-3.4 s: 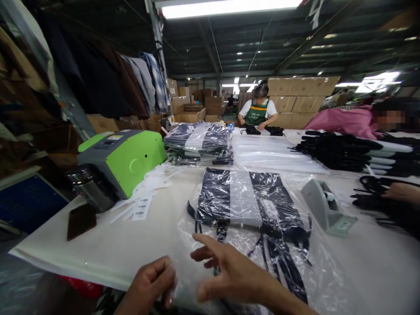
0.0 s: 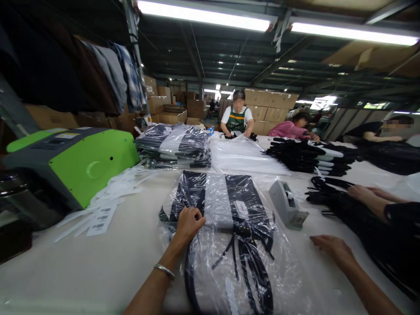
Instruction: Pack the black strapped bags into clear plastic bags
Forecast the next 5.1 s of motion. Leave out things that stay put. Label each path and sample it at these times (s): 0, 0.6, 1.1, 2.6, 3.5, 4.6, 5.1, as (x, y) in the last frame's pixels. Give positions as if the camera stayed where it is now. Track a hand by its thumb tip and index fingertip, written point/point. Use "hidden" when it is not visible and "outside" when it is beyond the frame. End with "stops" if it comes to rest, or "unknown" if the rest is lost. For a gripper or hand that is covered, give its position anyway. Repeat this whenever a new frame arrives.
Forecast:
black strapped bag in clear plastic bag: (222, 227) (219, 226) (219, 227) (222, 216) (221, 219) (221, 224) (217, 212)
left hand: (203, 216)/(201, 220) (204, 217)/(201, 220) (203, 218)/(202, 219) (229, 221)/(233, 204) (211, 276)/(223, 283) outside/(189, 313) (173, 280)/(175, 284)
right hand: (309, 229)/(316, 235) (214, 222)/(217, 220) (221, 217)/(226, 211) (281, 256)/(276, 243) (239, 254)/(240, 267) outside (209, 208)/(211, 212)

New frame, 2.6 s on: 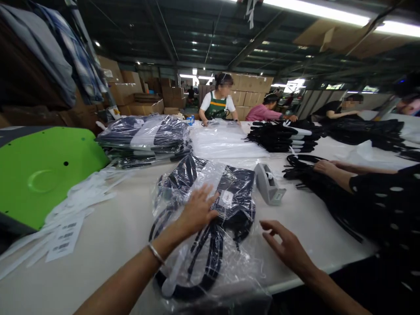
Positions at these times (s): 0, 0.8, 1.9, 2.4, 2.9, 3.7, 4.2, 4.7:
black strapped bag in clear plastic bag: (207, 210) (205, 214) (205, 220) (201, 207) stops
left hand: (214, 213)/(216, 196) (198, 275)/(211, 277) outside (159, 287)/(162, 290) (167, 261)/(161, 256) (190, 216)/(188, 222) stops
right hand: (264, 236)/(259, 225) (224, 248)/(226, 259) outside (192, 204)/(195, 207) (195, 206)/(198, 210) (203, 199)/(206, 196) (283, 186)/(282, 189) (284, 180)/(286, 184)

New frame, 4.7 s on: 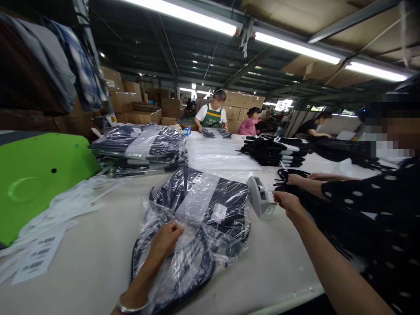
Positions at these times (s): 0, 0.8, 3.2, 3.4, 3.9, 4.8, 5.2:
left hand: (183, 228)/(177, 235) (181, 229)/(179, 235) (179, 230)/(179, 234) (179, 230)/(179, 234) (180, 229)/(180, 233) (180, 230)/(178, 232) (169, 213)/(166, 200)
right hand: (274, 194)/(276, 198) (225, 221)/(228, 224) (278, 222)/(284, 225) (252, 219)/(255, 222) (193, 227)/(192, 222) (174, 212)/(178, 198) (200, 197)/(203, 185)

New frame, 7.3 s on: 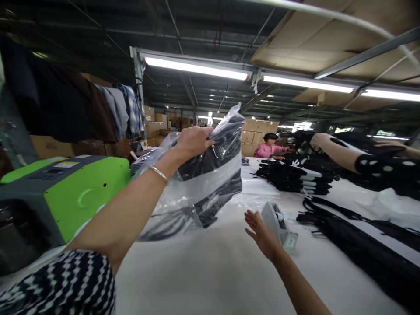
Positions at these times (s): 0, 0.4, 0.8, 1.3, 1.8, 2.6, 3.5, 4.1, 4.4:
black strapped bag in clear plastic bag: (197, 179) (200, 224) (200, 237) (197, 243) (197, 245) (195, 243) (197, 247) (192, 245) (190, 244)
left hand: (213, 145)/(209, 139) (221, 245)/(223, 245) (215, 301)/(216, 285) (241, 294)/(245, 277) (244, 285)/(252, 274) (251, 293)/(256, 285) (245, 288)/(244, 286) (242, 286)/(241, 284) (241, 287)/(238, 288)
right hand: (257, 212)/(246, 210) (270, 227)/(253, 229) (265, 279)/(254, 254) (265, 302)/(258, 278) (263, 293)/(259, 279) (264, 287)/(256, 289) (253, 288)/(246, 283) (268, 271)/(266, 274) (285, 220)/(289, 224)

